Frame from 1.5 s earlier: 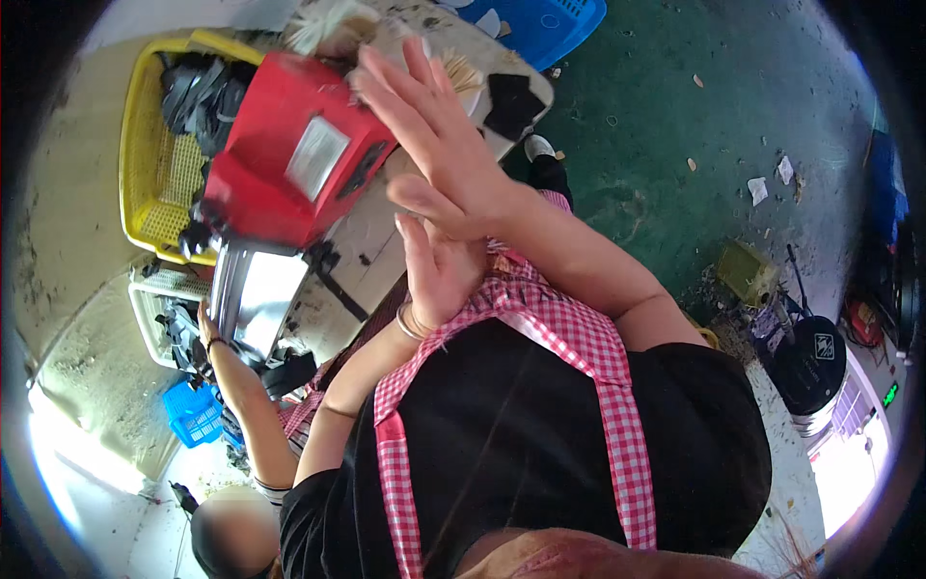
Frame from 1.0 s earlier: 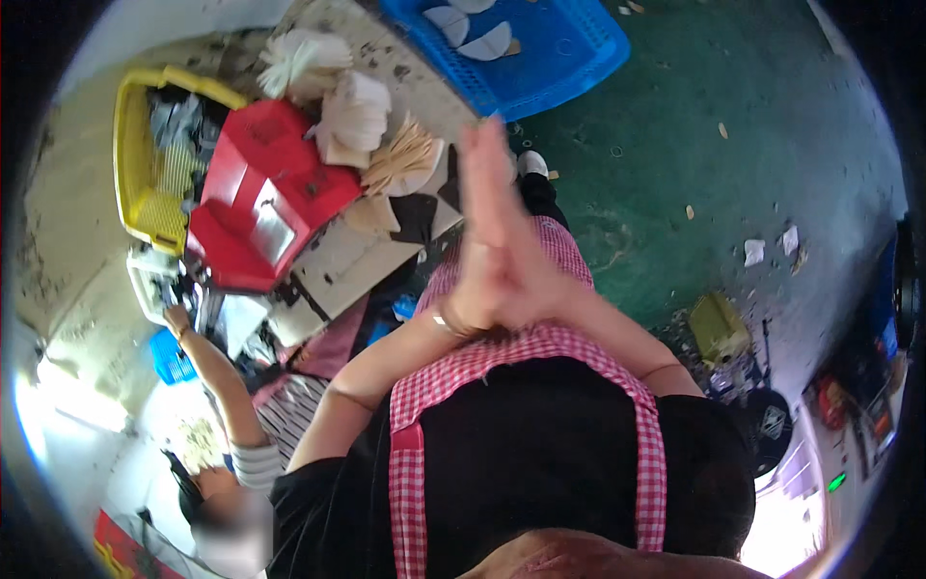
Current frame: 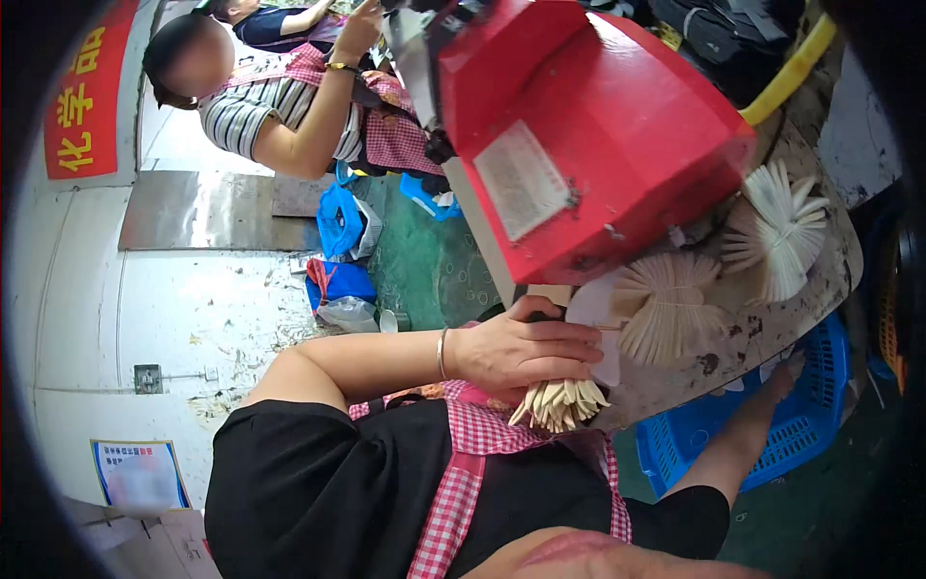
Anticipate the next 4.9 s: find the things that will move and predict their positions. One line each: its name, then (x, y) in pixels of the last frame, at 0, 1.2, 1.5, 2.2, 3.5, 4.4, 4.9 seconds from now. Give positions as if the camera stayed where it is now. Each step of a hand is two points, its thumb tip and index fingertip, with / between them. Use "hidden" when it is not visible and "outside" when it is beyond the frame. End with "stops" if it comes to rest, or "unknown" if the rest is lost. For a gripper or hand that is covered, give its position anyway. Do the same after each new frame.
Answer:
bundle of beige strips: (558, 402) (371, 195) (388, 185) (404, 193) (474, 189) (409, 128) (356, 83)
small bunch of beige strips: hidden hidden hidden hidden hidden (433, 124) (461, 96)
left hand: (551, 396)/(589, 374) (383, 215)/(414, 218) (401, 216)/(434, 216) (385, 215)/(427, 210) (465, 220)/(495, 179) (421, 122)/(440, 155) (455, 90)/(473, 106)
right hand: (794, 353)/(803, 355) (392, 226)/(389, 205) (410, 211)/(412, 204) (496, 236)/(489, 242) (519, 204)/(527, 211) (440, 111)/(459, 90) (470, 81)/(487, 61)

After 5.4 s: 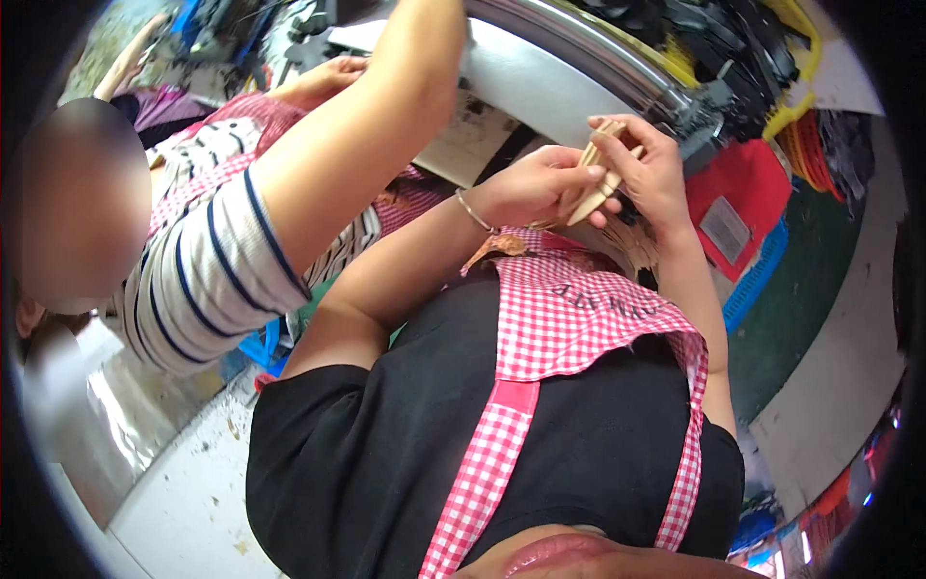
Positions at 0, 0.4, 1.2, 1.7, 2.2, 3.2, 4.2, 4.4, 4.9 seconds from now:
small bunch of beige strips: (598, 174) (590, 164) (608, 83) (574, 107) (591, 98) hidden hidden hidden hidden
small bunch of beige strips: hidden hidden hidden hidden hidden hidden (576, 180) (580, 158) (573, 133)
left hand: (600, 166)/(621, 181) (585, 163)/(607, 178) (610, 89)/(624, 101) (549, 96)/(587, 102) (581, 103)/(603, 115) (563, 215)/(559, 193) (575, 206)/(573, 192) (580, 176)/(597, 188) (575, 127)/(596, 149)
right hand: (596, 139)/(592, 125) (596, 128)/(595, 111) (598, 13)/(613, 31) (560, 153)/(567, 133) (588, 156)/(581, 123) (632, 271)/(637, 270) (582, 181)/(587, 174) (587, 154)/(583, 151) (611, 50)/(615, 28)

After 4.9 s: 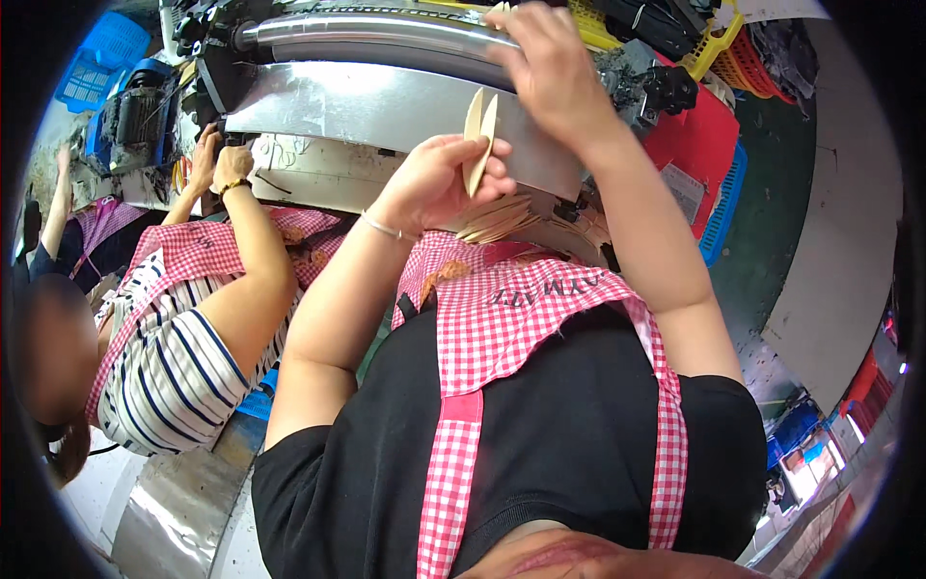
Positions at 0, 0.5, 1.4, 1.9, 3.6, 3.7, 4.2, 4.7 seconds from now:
small bunch of beige strips: (479, 140) (493, 20) (496, 92) hidden hidden hidden hidden hidden
left hand: (479, 134)/(506, 150) (477, 55)/(520, 85) (494, 90)/(506, 98) outside (657, 74)/(647, 64) (605, 151)/(606, 144) (496, 196)/(494, 174) (511, 219)/(515, 213)
right hand: (492, 46)/(491, 21) (507, 22)/(499, 8) (725, 38)/(724, 26) (711, 39)/(706, 31) (724, 159)/(694, 157) (635, 209)/(613, 198) (546, 212)/(543, 198) (523, 201)/(522, 189)

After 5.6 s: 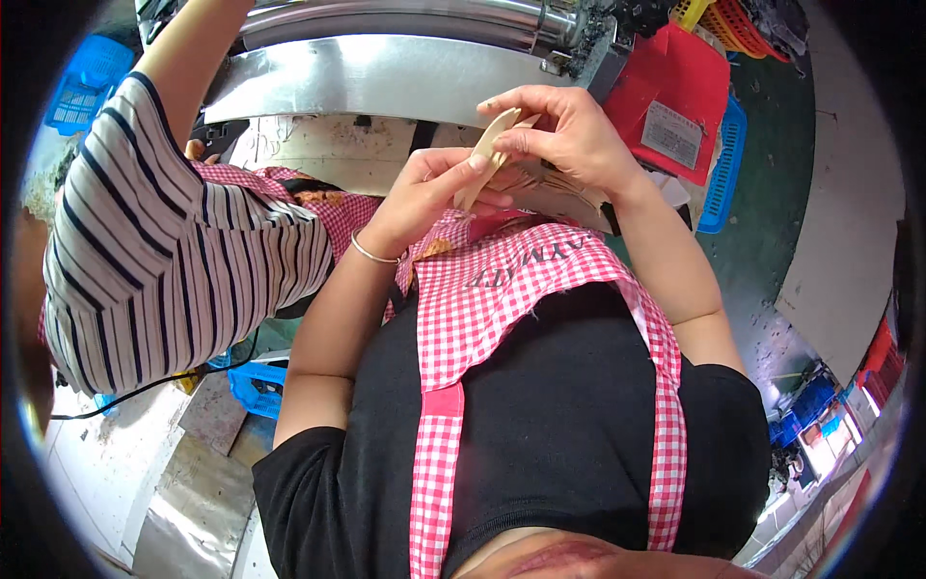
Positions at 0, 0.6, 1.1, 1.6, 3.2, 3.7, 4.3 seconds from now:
small bunch of beige strips: (489, 156) (470, 121) (457, 50) (472, 58) hidden hidden hidden
small bunch of beige strips: hidden hidden hidden hidden (472, 172) (477, 134) (463, 123)
left hand: (480, 153)/(506, 162) (470, 125)/(491, 127) (460, 46)/(477, 57) (451, 66)/(499, 75) (467, 186)/(459, 179) (451, 130)/(497, 143) (455, 127)/(472, 113)
right hand: (499, 138)/(485, 117) (476, 99)/(452, 55) outside (473, 135)/(463, 115) (532, 177)/(535, 157) (478, 117)/(477, 91) (474, 110)/(478, 60)

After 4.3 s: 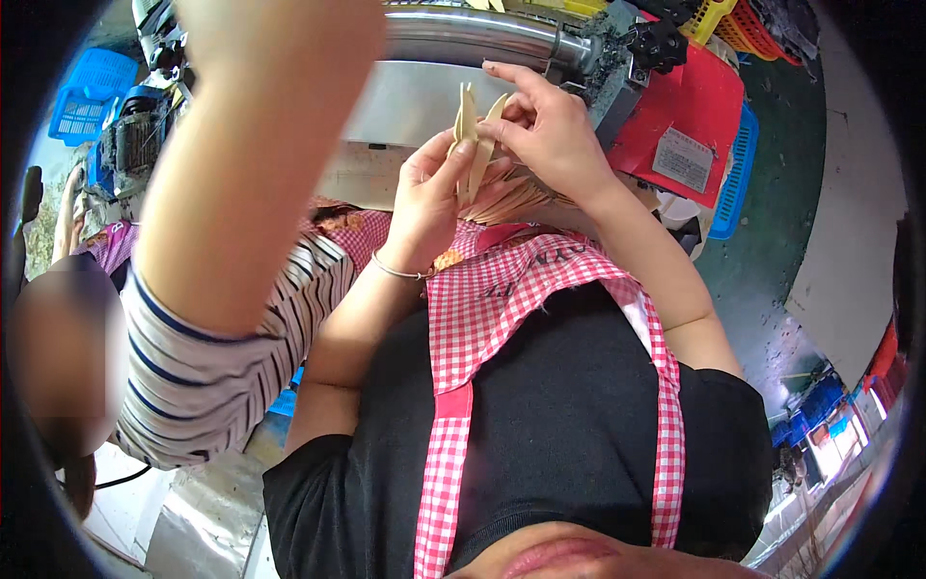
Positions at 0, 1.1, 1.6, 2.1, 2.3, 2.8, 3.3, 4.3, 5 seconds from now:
small bunch of beige strips: (475, 138) (447, 96) outside (445, 24) (478, 82) (458, 92) (473, 86) hidden hidden
left hand: (466, 142)/(483, 127) (448, 94)/(463, 102) (442, 51)/(470, 62) (406, 150)/(447, 150) (386, 172)/(422, 168) (368, 172)/(403, 164) (362, 178)/(395, 168) (416, 76)/(444, 89) (481, 182)/(470, 170)
right hand: (485, 124)/(488, 74) (457, 7)/outside outside (466, 73)/(448, 55) (460, 139)/(445, 117) (465, 129)/(454, 104) (444, 136)/(430, 115) (469, 9)/(449, 11) (462, 75)/(470, 73)

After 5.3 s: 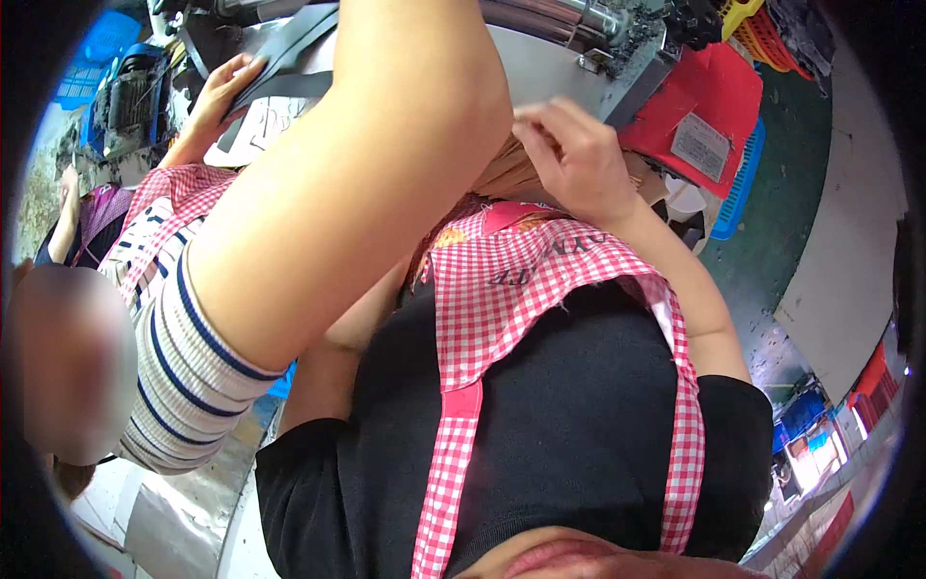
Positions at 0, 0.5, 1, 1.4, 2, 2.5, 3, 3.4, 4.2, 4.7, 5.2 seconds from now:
small bunch of beige strips: hidden (518, 134) (480, 84) (479, 38) (495, 26) (456, 19) hidden hidden hidden hidden hidden
small bunch of beige strips: hidden hidden hidden hidden hidden hidden (487, 245) (445, 144) (478, 112) (462, 72) (454, 25)
left hand: (472, 166)/(465, 150) (468, 122)/(475, 112) (474, 97)/(493, 103) (474, 36)/(488, 51) (480, 102)/(490, 79) (411, 70)/(428, 60) (462, 267)/(473, 260) (448, 170)/(457, 163) (476, 131)/(490, 120) (472, 85)/(486, 91) (453, 34)/(477, 36)
right hand: (514, 136)/(521, 119) (494, 116)/(496, 115) (487, 53)/(497, 34) outside (496, 74)/(496, 63) (457, 65)/(450, 37) (536, 193)/(525, 180) (501, 142)/(493, 131) (492, 105)/(501, 70) (492, 19)/outside outside

